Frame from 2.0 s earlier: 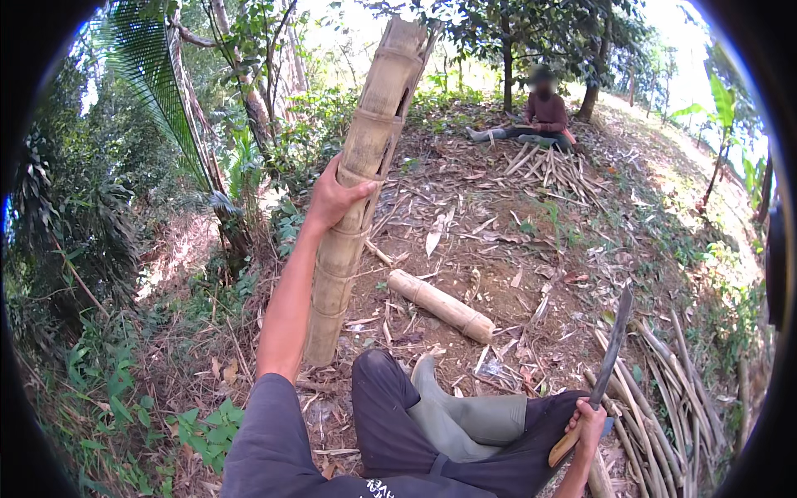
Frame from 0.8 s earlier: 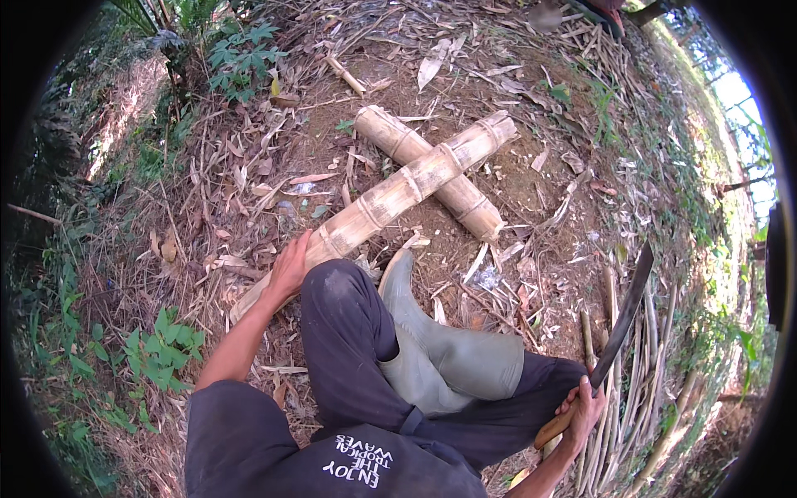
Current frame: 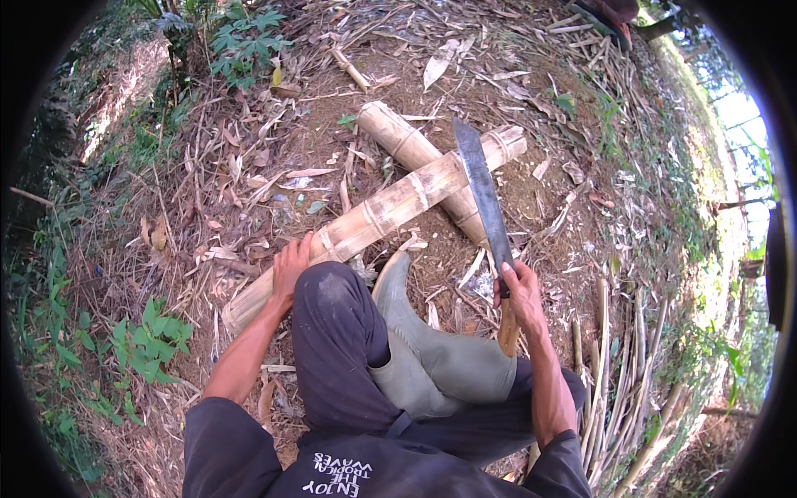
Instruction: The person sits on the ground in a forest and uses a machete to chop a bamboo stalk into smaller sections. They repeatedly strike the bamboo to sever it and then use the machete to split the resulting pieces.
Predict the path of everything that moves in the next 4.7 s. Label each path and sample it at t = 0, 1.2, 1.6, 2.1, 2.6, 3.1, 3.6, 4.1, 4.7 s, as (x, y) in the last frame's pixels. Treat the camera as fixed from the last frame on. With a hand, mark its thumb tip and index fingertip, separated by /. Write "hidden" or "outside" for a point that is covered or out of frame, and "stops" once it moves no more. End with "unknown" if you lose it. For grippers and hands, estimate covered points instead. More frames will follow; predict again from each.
machete with wooden handle: (492, 224) (470, 223) (495, 211) (464, 226) (493, 223) (514, 224) (495, 231) (481, 231) (485, 235)
left hand: (324, 262)/(306, 231) (310, 265)/(306, 215) (310, 265)/(304, 216) (313, 267)/(304, 219) (315, 264)/(305, 223) (314, 263)/(305, 224) stops
right hand: (505, 263)/(498, 271) (481, 247)/(483, 269) (501, 232)/(498, 255) (482, 248)/(481, 269) (497, 247)/(492, 271) (515, 242)/(506, 264) (503, 254)/(496, 275) (486, 257)/(482, 279) (488, 262)/(485, 283)

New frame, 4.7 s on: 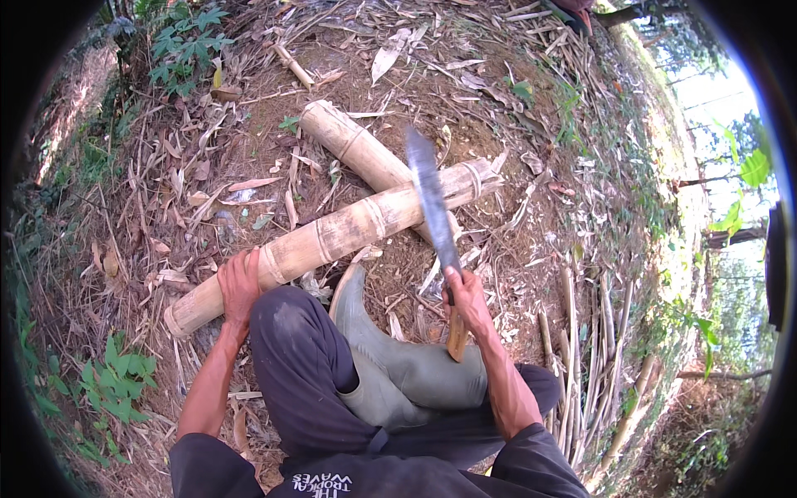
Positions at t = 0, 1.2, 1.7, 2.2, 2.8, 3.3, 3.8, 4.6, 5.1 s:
machete with wooden handle: (442, 237) (475, 226) (418, 237) (442, 231) (448, 226) (468, 229) (459, 230) (431, 242) (463, 225)
left hand: (271, 278)/(253, 247) (278, 284)/(260, 239) (278, 273)/(258, 235) (277, 277)/(258, 244) (278, 280)/(260, 248) (279, 280)/(262, 249) (278, 280)/(262, 250) (287, 285)/(272, 243) (287, 275)/(274, 233)
right hand: (448, 265)/(446, 286) (474, 244)/(462, 265) (436, 264)/(439, 285) (447, 257)/(446, 279) (453, 256)/(451, 277) (461, 256)/(456, 277) (460, 257)/(454, 280) (443, 271)/(444, 292) (470, 251)/(465, 274)

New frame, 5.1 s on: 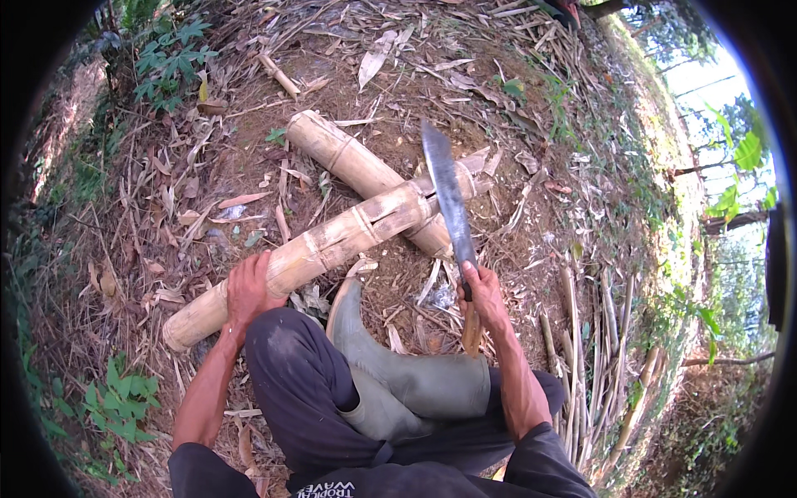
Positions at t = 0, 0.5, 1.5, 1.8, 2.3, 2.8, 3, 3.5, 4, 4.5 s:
machete with wooden handle: (458, 233) (423, 247) (464, 236) (459, 238) (450, 241) (436, 244) (459, 237) (407, 256) (475, 233) (444, 235)
right hand: (466, 259)/(462, 282) (443, 273)/(442, 293) (457, 263)/(449, 285) (458, 263)/(450, 285) (456, 269)/(450, 290) (445, 270)/(441, 292) (462, 260)/(453, 283) (422, 284)/(426, 304) (473, 256)/(462, 278) (456, 258)/(452, 283)

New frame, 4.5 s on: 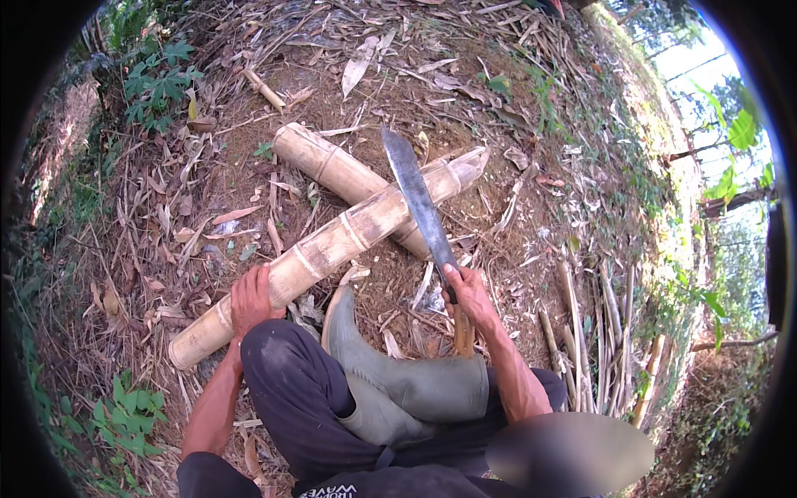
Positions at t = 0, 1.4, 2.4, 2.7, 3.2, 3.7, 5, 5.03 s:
long thick bamboo section with splintered end: (324, 250) (325, 259) (328, 266) (328, 267) (328, 265) (327, 268) (327, 253) (328, 250)
machete with wooden handle: (436, 239) (422, 248) (432, 242) (433, 243) (449, 233) (430, 244) (464, 229) (463, 228)
left hand: (277, 303)/(265, 265) (280, 306)/(267, 276) (278, 303)/(272, 287) (278, 303)/(271, 287) (283, 308)/(270, 285) (286, 311)/(268, 283) (285, 315)/(269, 264) (285, 313)/(269, 261)
right hand: (449, 261)/(447, 286) (432, 275)/(435, 297) (441, 266)/(439, 290) (443, 266)/(443, 289) (452, 255)/(445, 279) (439, 270)/(441, 292) (467, 248)/(461, 270) (462, 251)/(457, 272)

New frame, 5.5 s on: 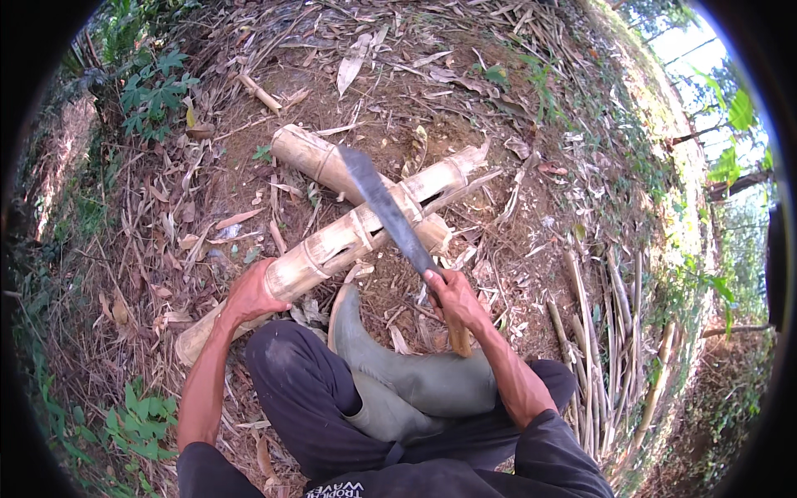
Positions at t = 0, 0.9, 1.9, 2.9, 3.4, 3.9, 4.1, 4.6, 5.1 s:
long thick bamboo section with splintered end: (331, 247) (332, 255) (335, 261) (338, 259) (329, 248) (326, 242) (327, 242) (318, 243) (317, 255)
machete with wooden handle: (410, 244) (434, 236) (426, 243) (450, 236) (416, 244) (447, 224) (456, 221) (406, 267) (601, 363)
left hand: (288, 308)/(275, 260) (293, 312)/(273, 264) (296, 311)/(273, 273) (298, 309)/(274, 272) (289, 309)/(274, 259) (281, 301)/(278, 257) (279, 301)/(279, 258) (279, 296)/(285, 259) (264, 307)/(256, 290)
right hand: (433, 265)/(438, 287) (445, 259)/(444, 282) (444, 266)/(446, 288) (459, 259)/(459, 283) (439, 269)/(444, 289) (451, 249)/(447, 272) (455, 249)/(454, 271) (431, 288)/(438, 308) (585, 385)/(571, 388)

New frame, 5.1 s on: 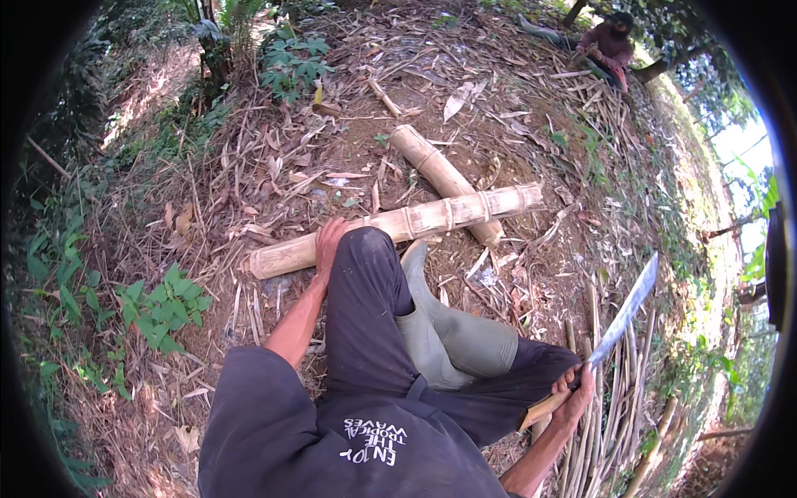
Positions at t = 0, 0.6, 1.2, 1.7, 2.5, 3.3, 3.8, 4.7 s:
machete with wooden handle: (604, 345) (583, 389) (579, 392) (572, 394) (575, 392) (585, 397) (586, 397) (568, 394)
left hand: (349, 240)/(346, 227) (379, 353)/(326, 325) (358, 349)/(317, 321) (354, 342)/(316, 320) (352, 346)/(313, 323) (376, 357)/(328, 329) (375, 356)/(326, 329) (361, 315)/(330, 268)
right hand: (589, 363)/(577, 366) (575, 387)/(566, 390) (568, 396)/(557, 399) (565, 396)/(553, 400) (568, 394)/(558, 397) (587, 398)/(576, 400) (591, 398)/(575, 398) (570, 399)/(552, 395)

